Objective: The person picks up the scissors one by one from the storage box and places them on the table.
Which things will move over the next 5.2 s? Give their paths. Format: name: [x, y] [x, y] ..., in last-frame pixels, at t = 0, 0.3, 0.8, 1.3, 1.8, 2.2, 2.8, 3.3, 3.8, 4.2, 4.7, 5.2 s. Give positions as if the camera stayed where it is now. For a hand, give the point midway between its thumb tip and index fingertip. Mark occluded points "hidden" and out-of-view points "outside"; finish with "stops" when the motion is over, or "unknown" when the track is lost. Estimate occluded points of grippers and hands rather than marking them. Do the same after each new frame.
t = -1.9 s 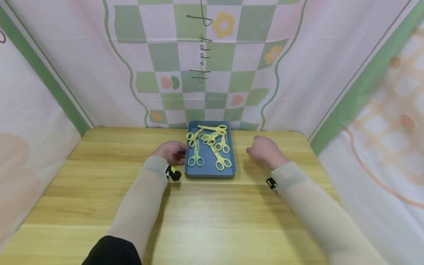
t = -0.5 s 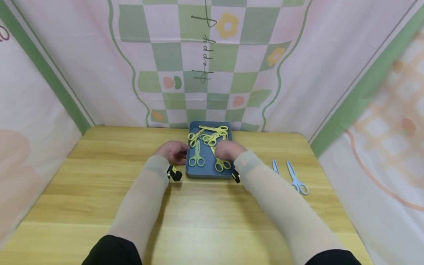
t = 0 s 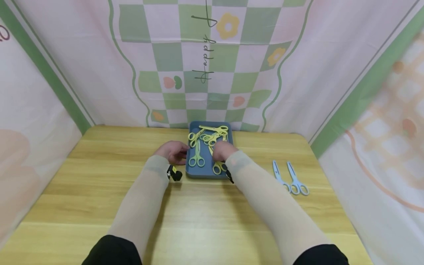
yellow scissors: [217, 162] [215, 162] [213, 161] [213, 159] [214, 159] [214, 159] [213, 159] [214, 159] [213, 159] [216, 156] [219, 151] [227, 144]
right hand: [226, 159] [225, 158] [222, 158] [223, 158] [223, 156] [224, 157] [223, 157] [222, 158] [221, 157] [225, 153] [230, 149] [237, 143]

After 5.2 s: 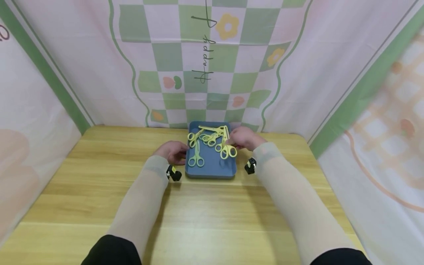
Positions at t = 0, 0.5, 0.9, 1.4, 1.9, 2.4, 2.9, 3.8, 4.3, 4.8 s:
yellow scissors: [227, 144] [239, 139] [254, 145] [262, 160] [258, 165] [256, 170] [256, 172] [260, 175] stops
right hand: [236, 143] [248, 138] [264, 144] [272, 160] [267, 165] [266, 171] [266, 173] [269, 177] [270, 177] [273, 174]

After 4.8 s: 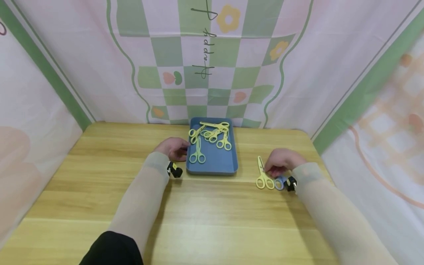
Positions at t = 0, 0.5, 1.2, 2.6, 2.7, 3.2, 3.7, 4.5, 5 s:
yellow scissors: [263, 175] [257, 169] stops
light green scissors: [198, 150] [198, 150] [198, 150] [198, 150] [197, 152] [196, 154] [193, 157] [189, 157] [189, 157]
right hand: [275, 171] [275, 158] [247, 118] [210, 142] [210, 143] [205, 147] [201, 155] [196, 155] [197, 158]

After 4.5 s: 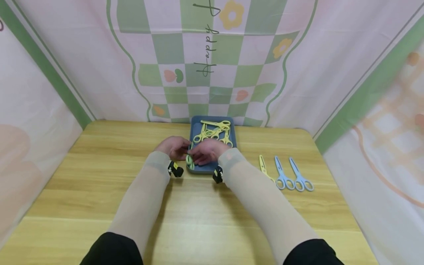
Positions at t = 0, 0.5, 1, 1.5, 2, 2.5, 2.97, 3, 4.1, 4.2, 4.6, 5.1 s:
light green scissors: [190, 156] [190, 156] [193, 157] [199, 155] [213, 144] [230, 139] [250, 140] [251, 141] [246, 160] [245, 161] [245, 164] [245, 168]
right hand: [197, 154] [198, 157] [200, 157] [207, 155] [221, 144] [239, 138] [257, 140] [258, 141] [254, 160] [254, 161] [255, 164] [255, 168]

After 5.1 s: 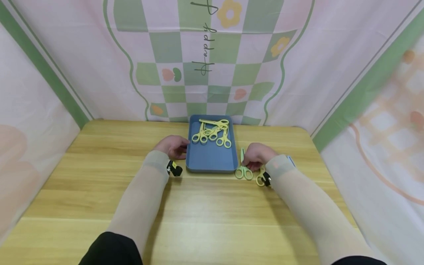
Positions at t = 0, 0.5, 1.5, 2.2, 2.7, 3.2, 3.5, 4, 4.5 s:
right hand: [254, 166] [255, 169] [258, 166] [241, 134] [239, 140] [237, 138] [238, 136] stops

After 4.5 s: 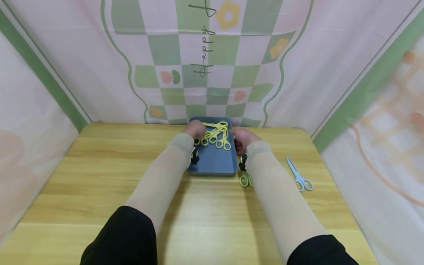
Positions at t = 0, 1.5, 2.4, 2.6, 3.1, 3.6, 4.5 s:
yellow scissors: [202, 138] [206, 143] [211, 145] [212, 148] [221, 173] [227, 203] [228, 203]
left hand: [210, 131] [216, 141] [219, 144] [220, 146] [230, 172] [234, 200] [234, 199]

